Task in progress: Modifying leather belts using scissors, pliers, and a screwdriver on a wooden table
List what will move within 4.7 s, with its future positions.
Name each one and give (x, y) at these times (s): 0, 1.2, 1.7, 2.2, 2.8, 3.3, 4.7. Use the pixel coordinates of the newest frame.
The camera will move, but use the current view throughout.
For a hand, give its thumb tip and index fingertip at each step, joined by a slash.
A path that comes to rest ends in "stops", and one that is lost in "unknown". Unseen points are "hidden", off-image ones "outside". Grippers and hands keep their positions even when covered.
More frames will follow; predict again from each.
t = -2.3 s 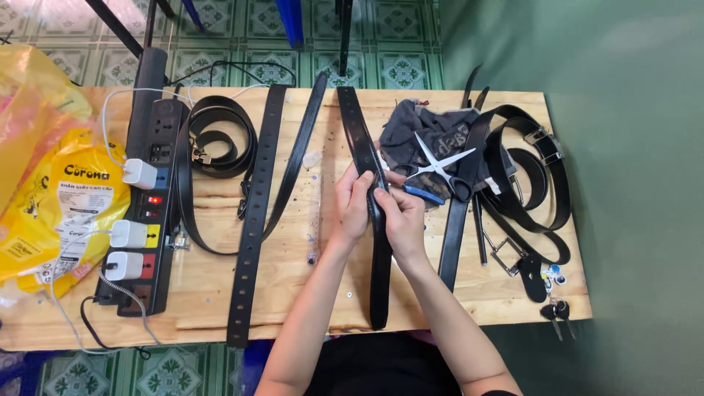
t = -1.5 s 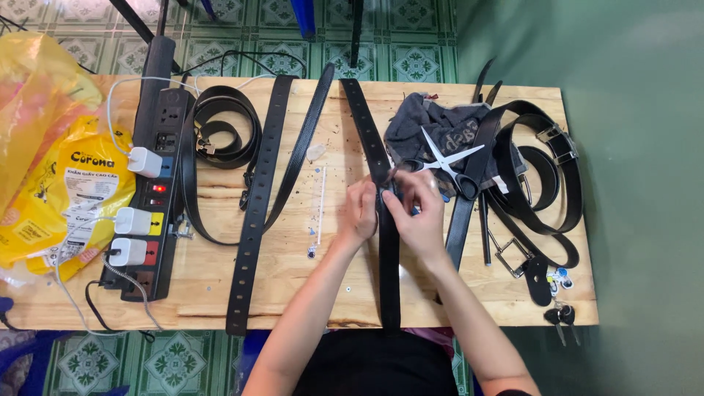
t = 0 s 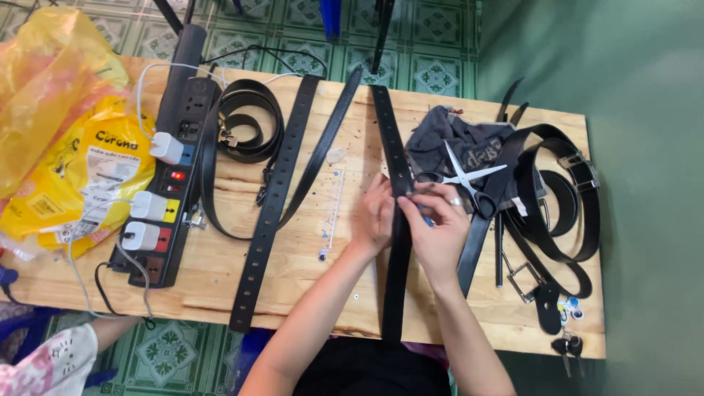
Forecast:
black leather belt strap with punched holes: (403, 209) (405, 209) (395, 206) (396, 207) (386, 206) (397, 204) (389, 203)
black-handled scissors: (462, 178) (462, 178) (463, 176) (463, 177) (472, 193) (453, 198) (449, 199)
yellow-handled screwdriver: (405, 192) (406, 195) (399, 191) (397, 190) (386, 186) (397, 183) (389, 190)
left hand: (393, 196)/(409, 187) (397, 197)/(401, 184) (389, 191)/(401, 191) (386, 185)/(393, 203) (377, 183)/(389, 197) (404, 198)/(415, 179) (398, 192)/(410, 179)
right hand: (401, 198)/(409, 194) (445, 188)/(459, 170) (472, 191)/(466, 179) (465, 186)/(469, 170) (474, 200)/(463, 191) (456, 193)/(445, 191) (447, 208)/(437, 197)

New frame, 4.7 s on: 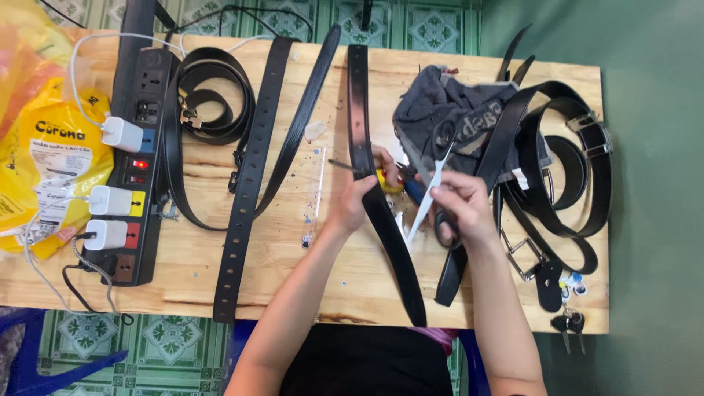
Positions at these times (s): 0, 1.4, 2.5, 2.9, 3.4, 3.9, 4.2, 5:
black leather belt strap with punched holes: (368, 189) (366, 177) (374, 183) (374, 182) (372, 183) (339, 179) (350, 182) (364, 182)
black-handled scissors: (438, 179) (395, 198) (394, 198) (390, 190) (387, 189) (400, 191) (389, 202) (407, 197)
yellow-handled screwdriver: (367, 174) (363, 162) (373, 166) (375, 163) (371, 162) (334, 155) (347, 167) (365, 181)
left hand: (377, 176)/(392, 160) (349, 155)/(370, 168) (362, 157)/(376, 167) (352, 155)/(373, 176) (356, 155)/(369, 172) (319, 143)/(349, 170) (343, 154)/(351, 169) (351, 163)/(363, 184)
right hand: (434, 191)/(423, 179) (396, 207)/(388, 186) (394, 207)/(388, 181) (387, 198)/(384, 174) (389, 194)/(384, 175) (402, 198)/(397, 176) (391, 209)/(385, 186) (406, 203)/(398, 184)

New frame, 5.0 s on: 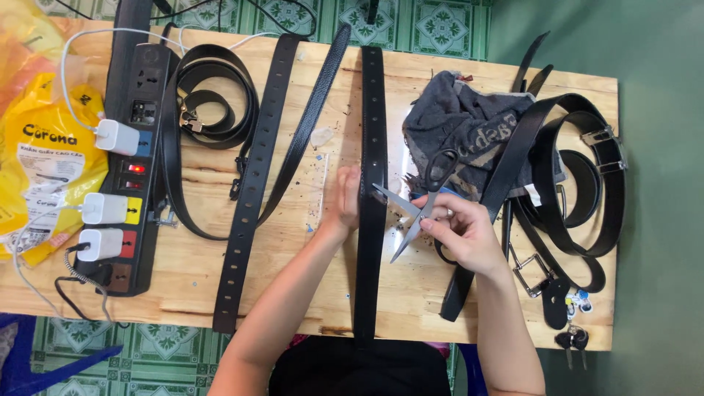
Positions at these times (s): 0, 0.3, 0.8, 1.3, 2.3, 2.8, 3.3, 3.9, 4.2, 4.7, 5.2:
black-handled scissors: (421, 217) (414, 221) (416, 223) (408, 206) (426, 222) (417, 208) (412, 207) (471, 214) (466, 199) (469, 192) (471, 181)
yellow-handled screwdriver: (374, 192) (367, 186) (370, 186) (383, 188) (380, 169) (379, 169) (382, 166) (366, 170) (369, 168) (374, 165) (379, 171)
left hand: (360, 173)/(372, 195) (355, 162)/(368, 169) (366, 162)/(374, 166) (367, 161)/(378, 167) (362, 151)/(370, 157) (357, 155)/(368, 161) (359, 160)/(376, 169) (378, 168)/(372, 187) (380, 171)/(374, 190) (380, 168)/(380, 183) (381, 173)/(384, 186)
right hand: (420, 223)/(412, 203) (413, 227)/(407, 203) (412, 231)/(406, 207) (410, 215)/(399, 195) (438, 219)/(419, 224) (422, 211)/(410, 209) (416, 206)/(406, 207) (475, 214)/(463, 208) (475, 189)/(465, 183) (477, 182)/(467, 178) (480, 177)/(468, 172)

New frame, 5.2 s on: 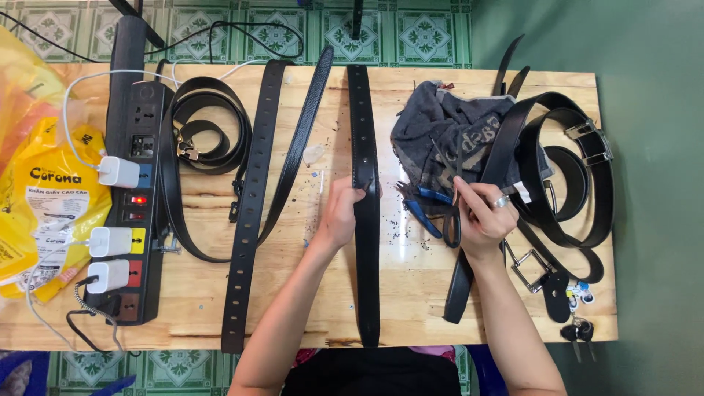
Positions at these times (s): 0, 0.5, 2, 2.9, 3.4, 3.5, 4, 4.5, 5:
black-handled scissors: (455, 187) (457, 189) (398, 226) (395, 224) (400, 226) (401, 226) (398, 228) (392, 232) (382, 226)
yellow-handled screwdriver: (366, 185) (368, 187) (378, 175) (376, 174) (379, 175) (379, 174) (375, 177) (377, 182) (379, 182)
left hand: (369, 186)/(372, 199) (363, 192)/(370, 202) (357, 180)/(370, 181) (361, 178)/(373, 186) (360, 179)/(371, 183) (358, 178)/(370, 182) (359, 179)/(374, 191) (356, 188)/(370, 187) (357, 186)/(368, 187)
right hand: (464, 182)/(452, 178) (464, 182)/(455, 178) (412, 234)/(393, 231) (404, 228)/(389, 225) (413, 229)/(392, 225) (413, 228)/(392, 224) (413, 230)/(390, 226) (410, 236)/(387, 227) (399, 229)/(378, 222)

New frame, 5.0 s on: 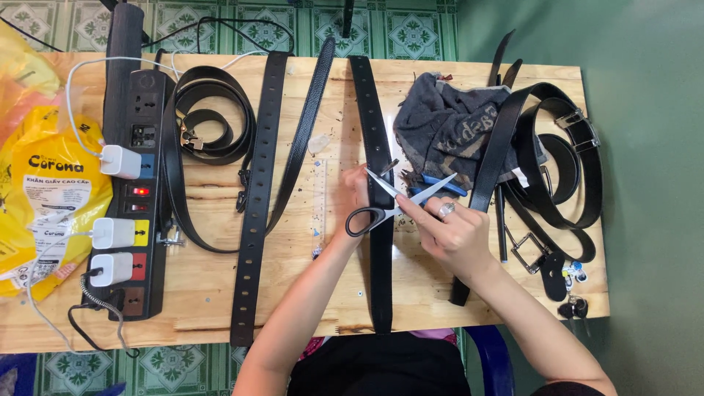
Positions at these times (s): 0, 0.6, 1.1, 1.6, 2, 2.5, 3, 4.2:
black-handled scissors: (401, 205) (392, 199) (408, 206) (428, 209) (471, 201) (425, 208) (422, 184) (415, 176)
left hand: (364, 174)/(373, 175) (362, 180)/(369, 189) (364, 175)/(367, 187) (363, 173)/(365, 186) (360, 174)/(373, 177) (355, 170)/(363, 179) (365, 165)/(369, 185) (379, 171)/(385, 186)
right hand: (418, 207)/(398, 200) (410, 206)/(386, 194) (424, 210)/(402, 201) (444, 210)/(420, 207) (477, 204)/(464, 200) (433, 210)/(419, 209) (435, 178)/(415, 187) (428, 160)/(407, 180)

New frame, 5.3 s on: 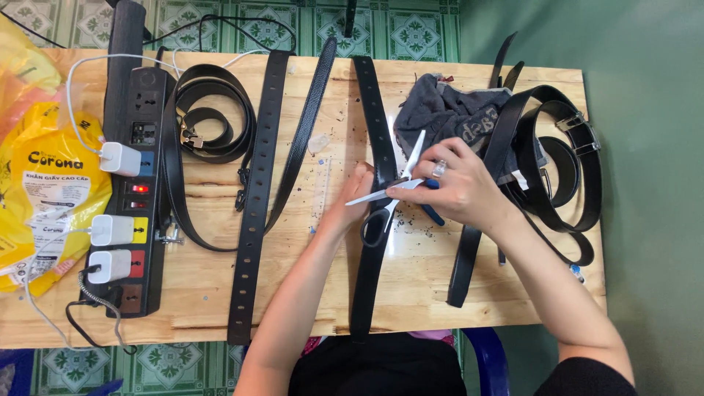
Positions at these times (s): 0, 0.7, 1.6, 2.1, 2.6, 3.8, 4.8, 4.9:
black-handled scissors: (400, 188) (435, 222) (392, 226) (388, 225) (385, 212) (391, 226) (385, 191) (388, 189)
yellow-handled screwdriver: (393, 184) (395, 171) (399, 171) stops
left hand: (377, 170)/(381, 185) (371, 171)/(382, 191) (372, 169)/(390, 177) (372, 173)/(391, 183) (380, 174)/(389, 162) (368, 170)/(382, 183) (375, 177)/(384, 187) (380, 181)/(386, 189)
right hand: (409, 179)/(392, 194) (443, 234)/(432, 230) (401, 254)/(392, 217) (396, 253)/(392, 212) (385, 241)/(383, 196) (399, 255)/(395, 211) (389, 214)/(385, 174) (392, 211)/(387, 172)

